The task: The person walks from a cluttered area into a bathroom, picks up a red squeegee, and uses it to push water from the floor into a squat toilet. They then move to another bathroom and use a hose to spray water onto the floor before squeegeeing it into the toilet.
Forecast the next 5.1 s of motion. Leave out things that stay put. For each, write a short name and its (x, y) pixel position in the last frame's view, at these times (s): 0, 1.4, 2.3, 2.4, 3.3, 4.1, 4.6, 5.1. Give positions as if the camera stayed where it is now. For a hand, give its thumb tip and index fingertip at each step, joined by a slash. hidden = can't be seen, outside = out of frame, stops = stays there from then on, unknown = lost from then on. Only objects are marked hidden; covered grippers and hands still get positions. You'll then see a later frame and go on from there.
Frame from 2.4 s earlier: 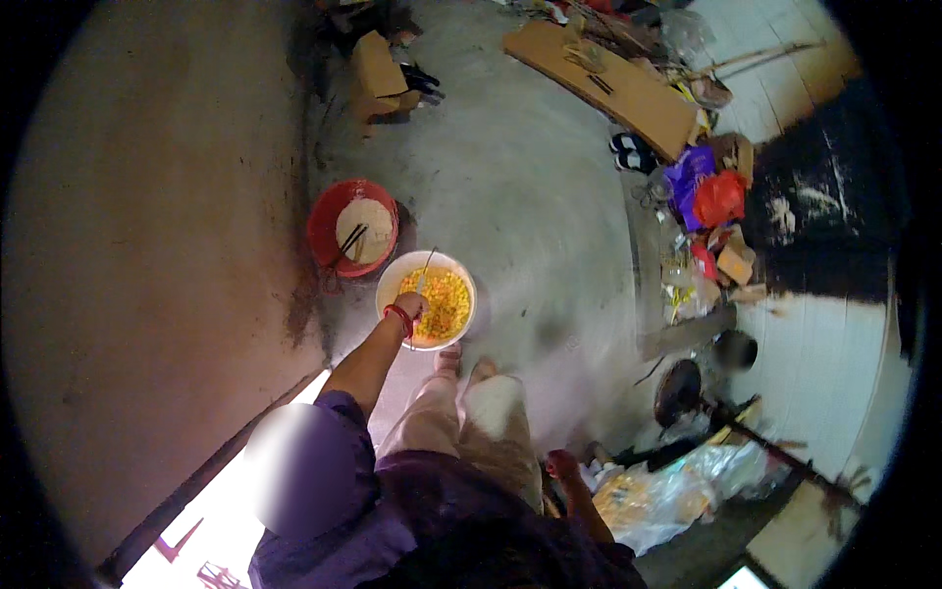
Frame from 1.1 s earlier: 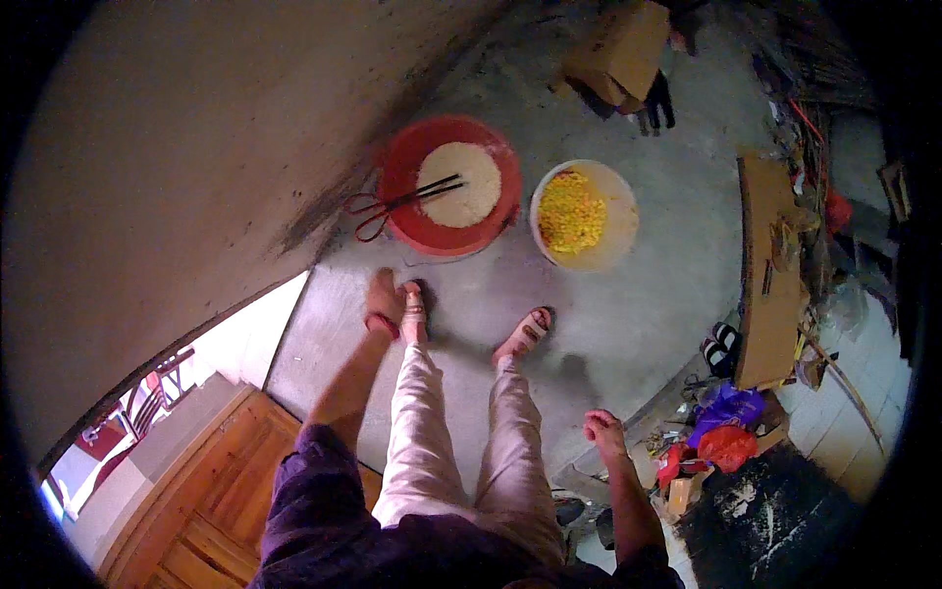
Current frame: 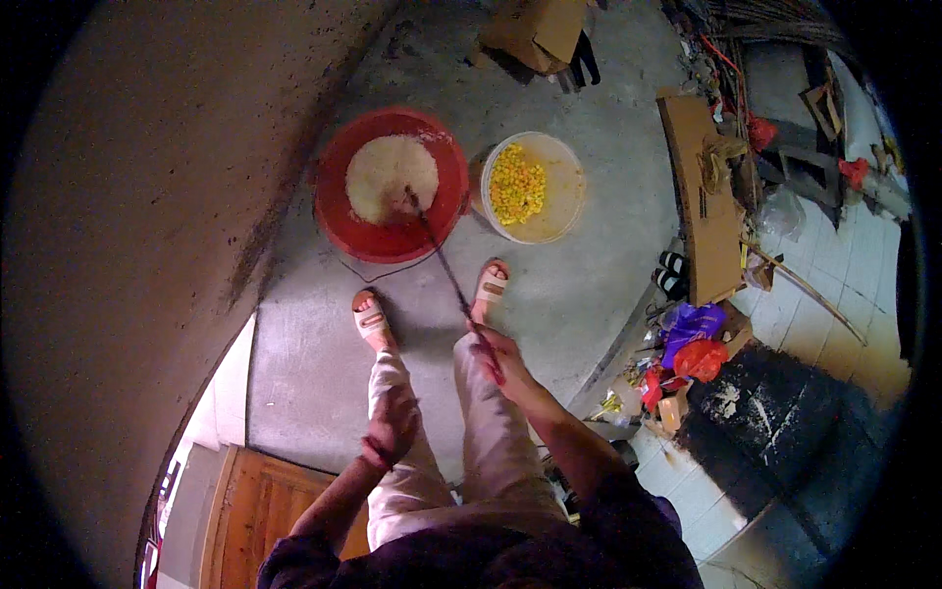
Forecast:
black metal tongs with red handles: (458, 292) (556, 231) (557, 228) (536, 227) (566, 226) (523, 234) (535, 252) (410, 248)
right hand: (479, 344)/(473, 326) (551, 243)/(554, 255) (559, 235)/(563, 246) (535, 231)/(537, 236) (578, 256)/(577, 240) (537, 245)/(538, 255) (541, 282)/(540, 280) (435, 290)/(443, 266)

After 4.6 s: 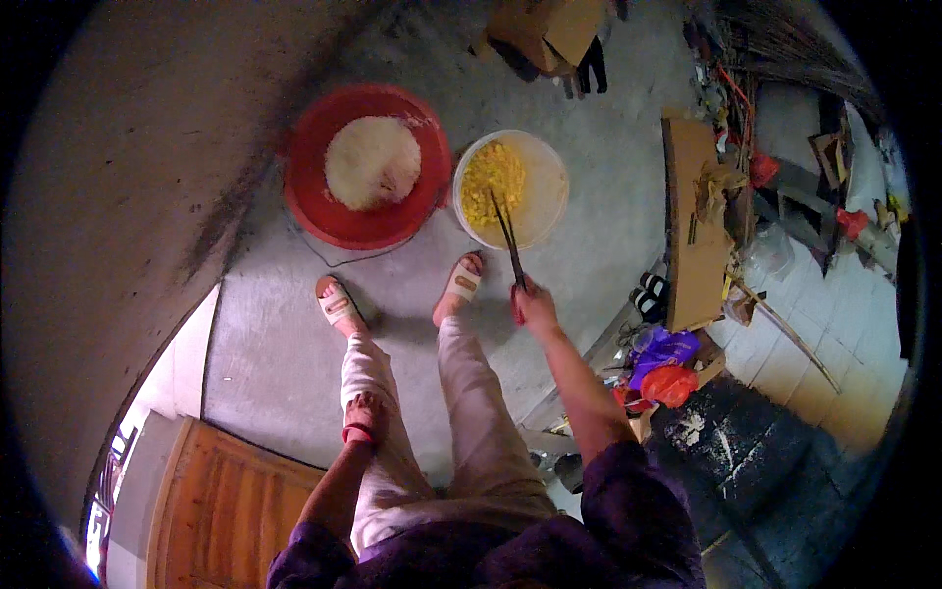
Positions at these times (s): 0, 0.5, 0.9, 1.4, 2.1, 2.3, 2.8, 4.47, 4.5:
black metal tongs with red handles: (512, 256) (380, 235) (373, 219) (373, 219) hidden hidden hidden hidden hidden
left hand: (384, 408)/(378, 401) (368, 408)/(363, 401) (333, 417)/(331, 410) (314, 498)/(310, 490) (330, 521)/(329, 514) (280, 501)/(280, 496) (164, 469)/(168, 464) (76, 436)/(79, 435) (76, 436)/(79, 435)
right hand: (515, 288)/(515, 286) (402, 283)/(413, 258) (448, 353)/(455, 342) (494, 375)/(498, 375) (291, 422)/(297, 414) (230, 412)/(236, 408) (117, 318)/(122, 311) (22, 367)/(23, 365) unknown

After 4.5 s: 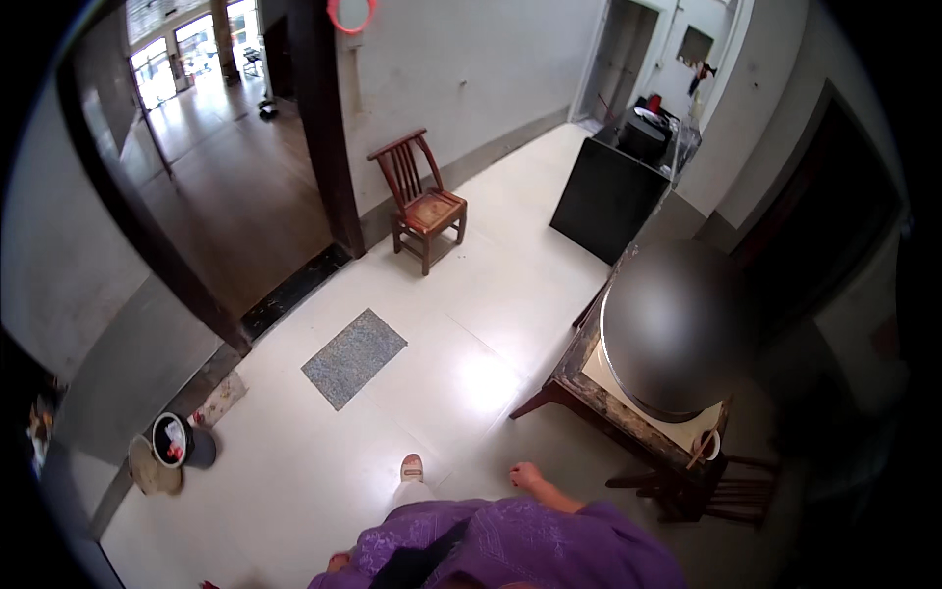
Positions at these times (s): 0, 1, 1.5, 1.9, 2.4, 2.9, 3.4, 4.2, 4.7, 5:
left hand: (357, 549)/(356, 552) (381, 294)/(376, 300) (495, 148)/(493, 151) (473, 160)/(468, 163) (521, 114)/(517, 116) (530, 120)/(527, 122) (557, 107)/(555, 108) (585, 105)/(584, 106) (592, 103)/(592, 105) (595, 111)/(594, 112)
right hand: (511, 473)/(510, 474) (524, 274)/(523, 279) (547, 202)/(545, 205) (558, 157)/(557, 160) (572, 143)/(570, 145) (588, 126)/(587, 128) (595, 121)/(595, 124) (609, 110)/(608, 112) (617, 117)/(617, 118) (639, 123)/(639, 125)

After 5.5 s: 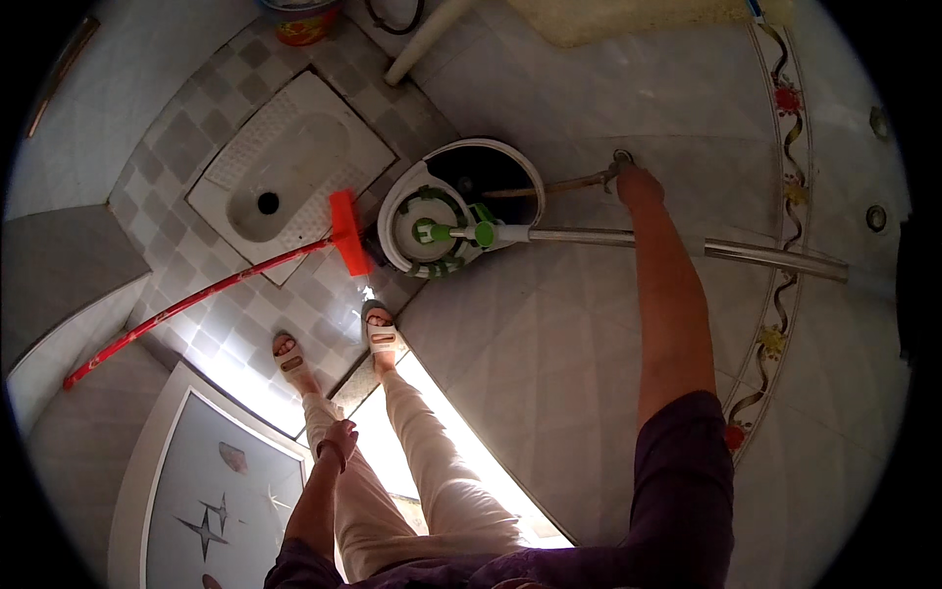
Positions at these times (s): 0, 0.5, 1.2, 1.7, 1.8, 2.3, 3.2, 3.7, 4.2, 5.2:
short tan rubber hose: (545, 187) (535, 191) (519, 151) (499, 180) (500, 184) (524, 186) (527, 184) (522, 188) (519, 180) (515, 164)
left hand: (354, 431)/(351, 426) (344, 448)/(342, 448) (352, 452)/(350, 454) (431, 292)/(437, 279) (457, 232)/(458, 218) (493, 190)/(482, 176) (487, 189)/(485, 182) (471, 190)/(474, 187) (394, 379)/(390, 374) (366, 464)/(361, 454)
right hand: (623, 181)/(626, 187) (581, 174)/(583, 171) (571, 175)/(572, 171) (567, 191)/(569, 182) (568, 190)/(569, 181) (624, 168)/(629, 167) (628, 184)/(635, 179) (472, 195)/(451, 178) (476, 158)/(460, 144) (478, 127)/(477, 115)

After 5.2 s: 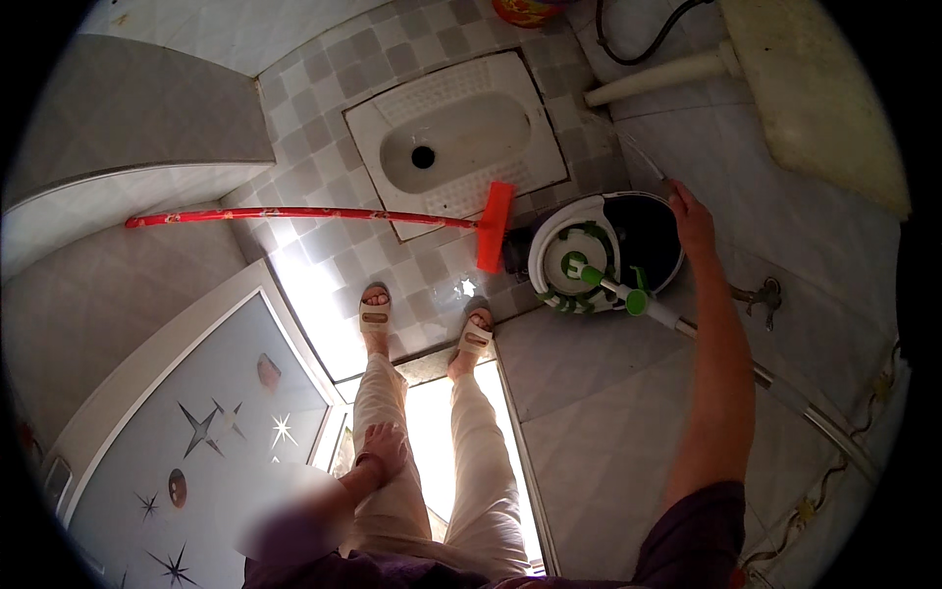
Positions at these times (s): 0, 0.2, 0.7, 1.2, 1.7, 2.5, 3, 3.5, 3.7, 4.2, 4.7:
red long-handled squeegee broom: (312, 212) (312, 212) (312, 212) (327, 207) (288, 305) (232, 341) (258, 341) (290, 353) (295, 352) (331, 322) (325, 354)
short tan rubber hose: (702, 253) (697, 255) (689, 263) (680, 268) (685, 273) (699, 288) (701, 287) (699, 272) (699, 273) (696, 285) (696, 285)
left hand: (402, 447)/(402, 436) (402, 447)/(401, 437) (359, 372)/(356, 356) (265, 222)/(269, 197) (240, 328)/(231, 327) (184, 425)/(179, 427) (215, 423)/(201, 421) (257, 434)/(240, 431) (266, 435)/(249, 431) (279, 432)/(263, 429) (295, 438)/(281, 435)
right hand: (674, 195)/(676, 183) (665, 200)/(666, 195) (643, 219)/(644, 217) (638, 221)/(646, 224) (640, 226)/(646, 226) (642, 253)/(648, 256) (647, 239)/(653, 238) (654, 205)/(660, 205) (651, 199)/(661, 196) (745, 264)/(769, 268) (753, 282)/(760, 281)

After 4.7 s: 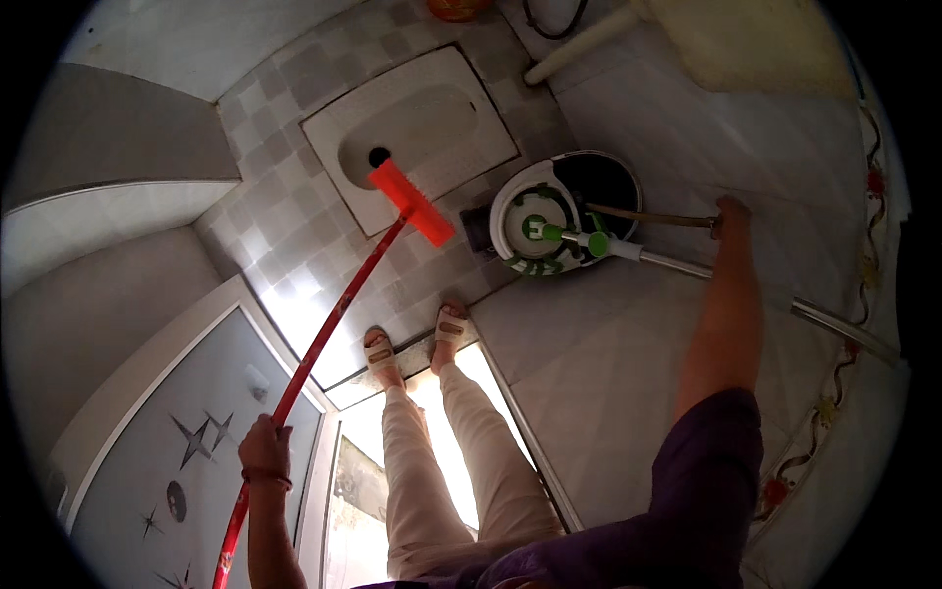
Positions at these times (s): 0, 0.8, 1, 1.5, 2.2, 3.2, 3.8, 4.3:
red long-handled squeegee broom: (313, 353) (391, 290) (384, 294) (436, 230) (455, 227) (462, 202) (463, 272) (439, 268)
left hand: (289, 427)/(274, 426) (395, 355)/(392, 355) (403, 352)/(399, 359) (451, 302)/(449, 310) (485, 311)/(491, 314) (507, 254)/(501, 265) (508, 318)/(503, 322) (472, 328)/(466, 324)
right hand: (720, 217)/(727, 216) (468, 296)/(468, 300) (405, 398)/(412, 386) (456, 423)/(459, 423) (500, 417)/(498, 408) (526, 377)/(525, 384) (534, 448)/(531, 452) (509, 441)/(513, 467)

